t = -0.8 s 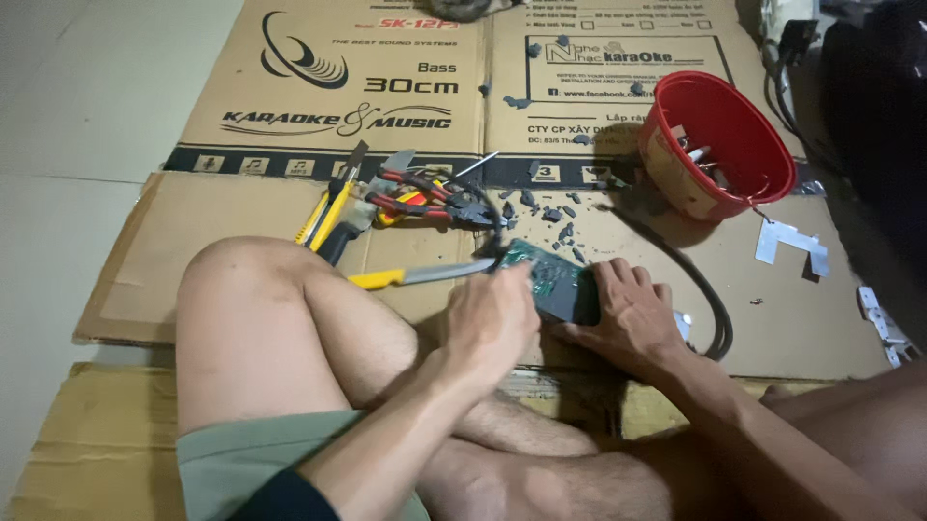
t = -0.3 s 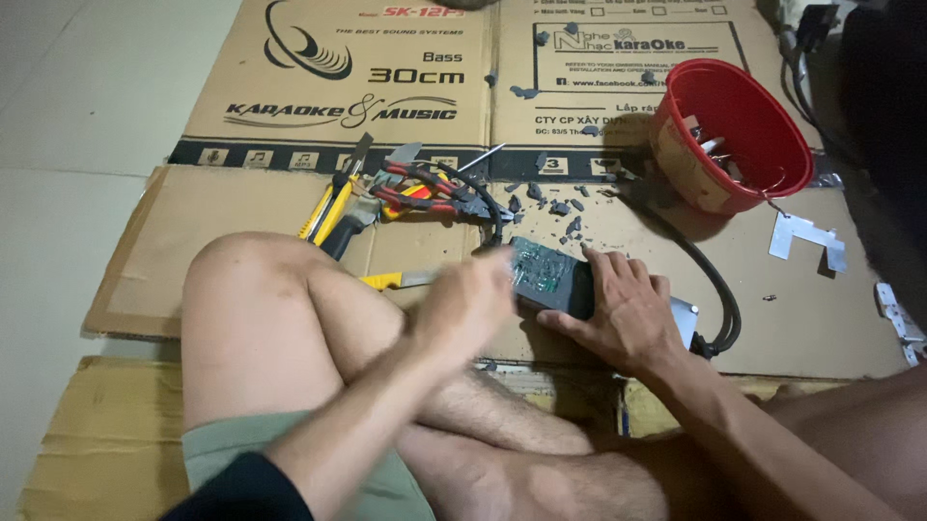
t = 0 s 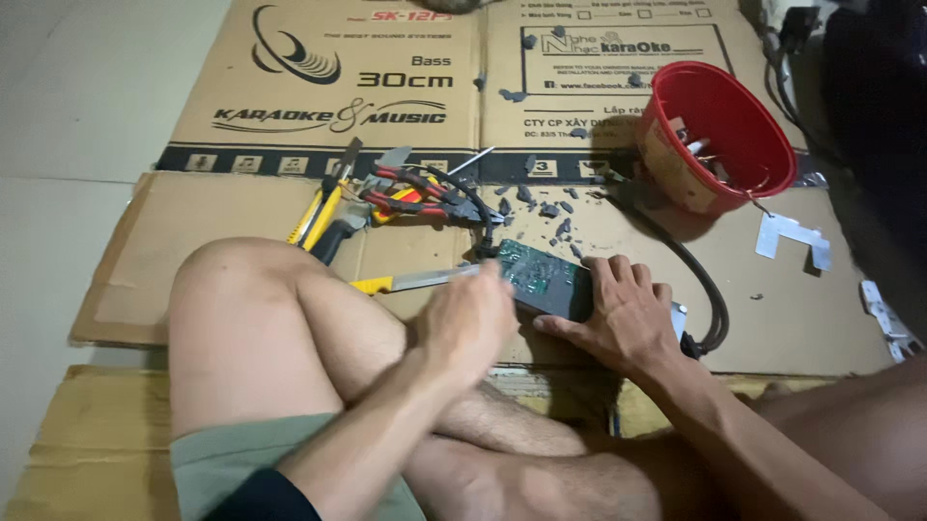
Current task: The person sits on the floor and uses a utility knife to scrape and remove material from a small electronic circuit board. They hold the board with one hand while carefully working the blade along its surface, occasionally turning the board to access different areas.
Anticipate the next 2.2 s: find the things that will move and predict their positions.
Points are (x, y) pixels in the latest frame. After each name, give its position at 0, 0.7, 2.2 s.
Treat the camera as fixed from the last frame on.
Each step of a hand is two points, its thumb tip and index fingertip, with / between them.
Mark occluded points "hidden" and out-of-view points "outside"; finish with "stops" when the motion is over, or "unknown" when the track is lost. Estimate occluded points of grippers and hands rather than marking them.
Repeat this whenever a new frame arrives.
left hand: (504, 297)/(499, 289) (525, 305)/(530, 304) (524, 302)/(527, 301)

